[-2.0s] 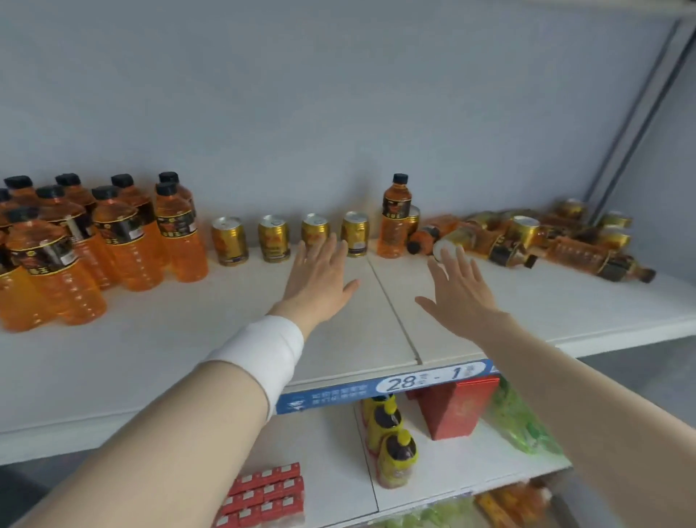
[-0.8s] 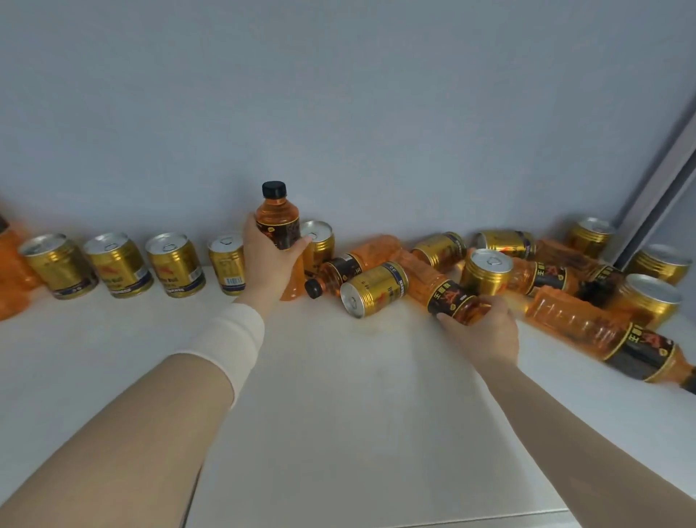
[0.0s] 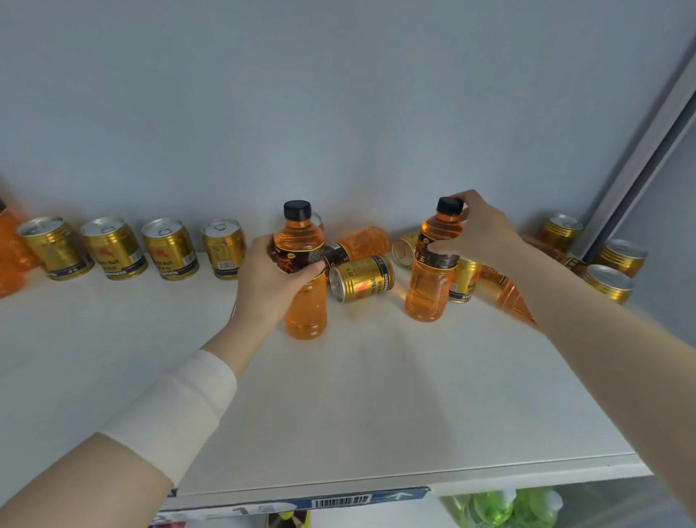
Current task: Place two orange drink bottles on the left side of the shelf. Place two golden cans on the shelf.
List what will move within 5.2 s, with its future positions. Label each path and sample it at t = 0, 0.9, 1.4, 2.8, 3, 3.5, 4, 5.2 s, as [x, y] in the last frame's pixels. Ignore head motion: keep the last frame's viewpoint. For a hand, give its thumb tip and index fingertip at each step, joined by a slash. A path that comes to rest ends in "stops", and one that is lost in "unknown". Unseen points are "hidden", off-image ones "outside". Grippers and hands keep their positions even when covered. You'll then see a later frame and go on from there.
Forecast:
orange drink bottle with black cap: [301, 270] [300, 277] outside outside outside stops
orange drink bottle with black cap: [434, 261] [439, 263] [149, 296] outside outside outside stops
left hand: [322, 261]/[292, 239] [323, 269]/[288, 239] [16, 268]/outside outside outside outside [154, 283]/[149, 228] [322, 241]/[299, 218]
right hand: [428, 241]/[449, 199] [412, 282]/[444, 269] [148, 327]/[165, 302] outside outside outside/[1, 237] [237, 316]/[268, 256] [369, 313]/[359, 268]

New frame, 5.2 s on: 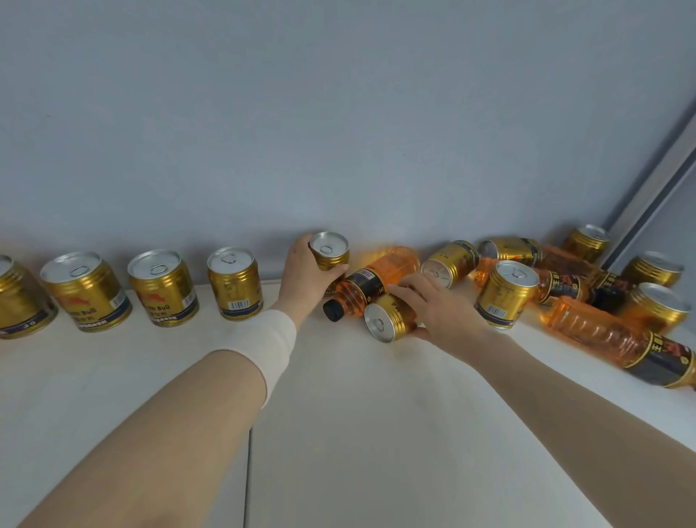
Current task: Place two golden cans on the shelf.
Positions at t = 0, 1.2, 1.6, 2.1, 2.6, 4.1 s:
golden can: [329, 257] [50, 367] outside outside stops
golden can: [391, 317] [224, 374] [60, 381] [44, 362] [34, 356] [34, 356]
left hand: [349, 267]/[317, 240] [91, 356]/[53, 302] outside outside outside [455, 284]/[435, 244]
right hand: [412, 351]/[397, 298] [206, 395]/[246, 337] [30, 402]/[110, 337] [17, 385]/[98, 320] [100, 292]/[160, 247] [487, 300]/[531, 273]

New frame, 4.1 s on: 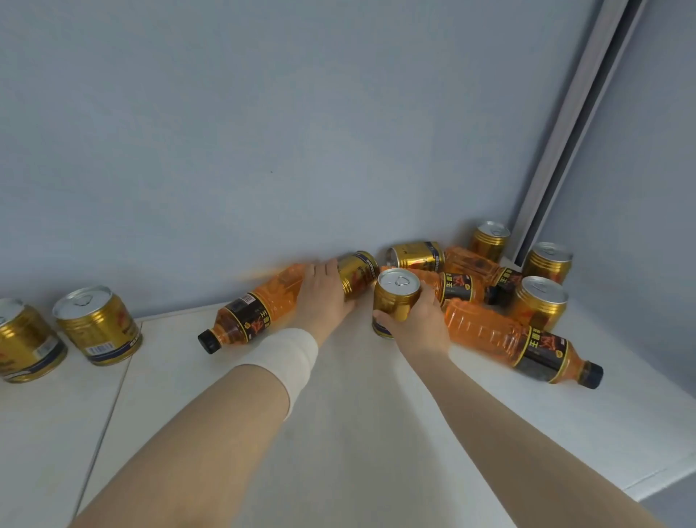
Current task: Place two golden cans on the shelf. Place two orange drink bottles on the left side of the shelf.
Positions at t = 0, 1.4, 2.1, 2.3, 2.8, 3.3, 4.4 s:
golden can: [355, 273] [86, 411] outside outside outside stops
golden can: [395, 302] [242, 384] [54, 421] [43, 418] [49, 411] [47, 405] [47, 405]
orange drink bottle with black cap: [259, 309] [259, 309] [259, 309] [259, 309] [259, 309] [259, 309] [281, 302]
left hand: [354, 298]/[333, 258] [102, 415]/[76, 341] outside outside outside [54, 340]/[5, 251] [268, 327]/[255, 289]
right hand: [376, 312]/[422, 279] [218, 400]/[259, 340] [32, 436]/[113, 369] [24, 436]/[105, 365] [36, 440]/[108, 370] [223, 310]/[252, 253] [444, 323]/[456, 275]

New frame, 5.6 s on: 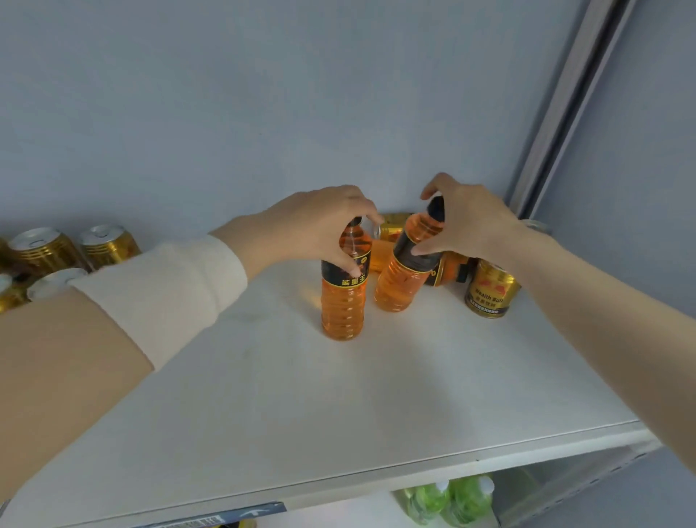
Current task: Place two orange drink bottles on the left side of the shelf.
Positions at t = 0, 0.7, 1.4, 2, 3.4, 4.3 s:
orange drink bottle with black cap: [345, 280] [344, 271] [114, 301] outside outside outside
orange drink bottle with black cap: [412, 256] [398, 247] [225, 294] outside outside outside
left hand: [363, 270]/[383, 219] [360, 269]/[332, 238] [143, 271]/[122, 239] outside outside outside
right hand: [410, 249]/[424, 194] [379, 279]/[394, 250] [246, 290]/[270, 275] outside outside outside

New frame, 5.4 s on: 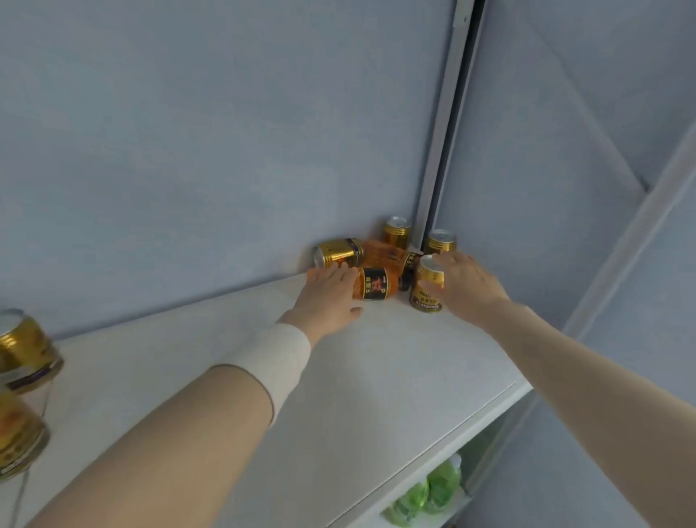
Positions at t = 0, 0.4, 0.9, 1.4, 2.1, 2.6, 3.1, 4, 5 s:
orange drink bottle with black cap: [361, 283] [347, 288] [339, 268] [338, 262] [315, 270] [292, 281] [289, 284] hidden hidden
orange drink bottle with black cap: [394, 261] [394, 261] [394, 261] [404, 262] [392, 235] [354, 256] [344, 256] outside outside
left hand: [363, 304]/[356, 269] [386, 296]/[378, 258] [376, 270]/[357, 240] [365, 255]/[341, 234] [337, 253]/[306, 236] [314, 267]/[277, 252] [311, 281]/[275, 258] unknown
right hand: [421, 277]/[430, 256] [414, 239]/[421, 241] [435, 239]/[429, 264] [426, 277]/[438, 267] [401, 210]/[394, 189] [354, 231]/[356, 192] [331, 273]/[352, 249] outside unknown

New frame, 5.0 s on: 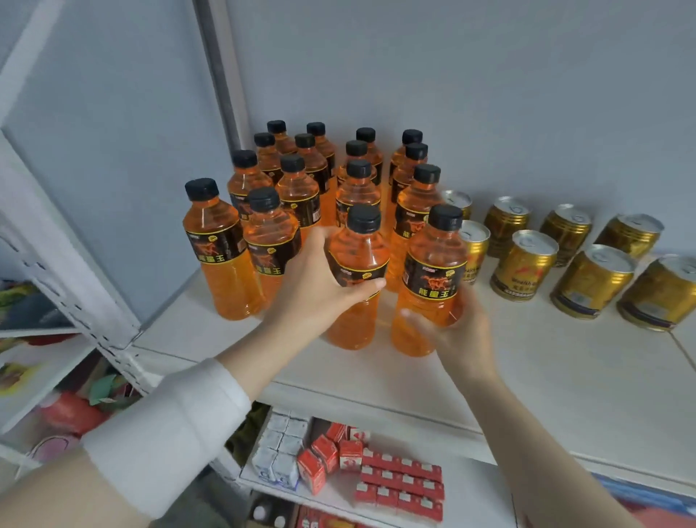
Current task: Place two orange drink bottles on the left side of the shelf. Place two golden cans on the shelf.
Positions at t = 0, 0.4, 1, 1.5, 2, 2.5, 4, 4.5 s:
orange drink bottle with black cap: [356, 277] [351, 272] [368, 298] stops
golden can: outside outside outside outside outside outside outside [671, 359]
left hand: [386, 280]/[346, 226] [379, 272]/[342, 221] [497, 225]/[428, 113] outside outside outside outside outside/[650, 287]
right hand: [396, 312]/[433, 270] [391, 309]/[435, 271] [552, 257]/[587, 215] outside outside outside outside outside

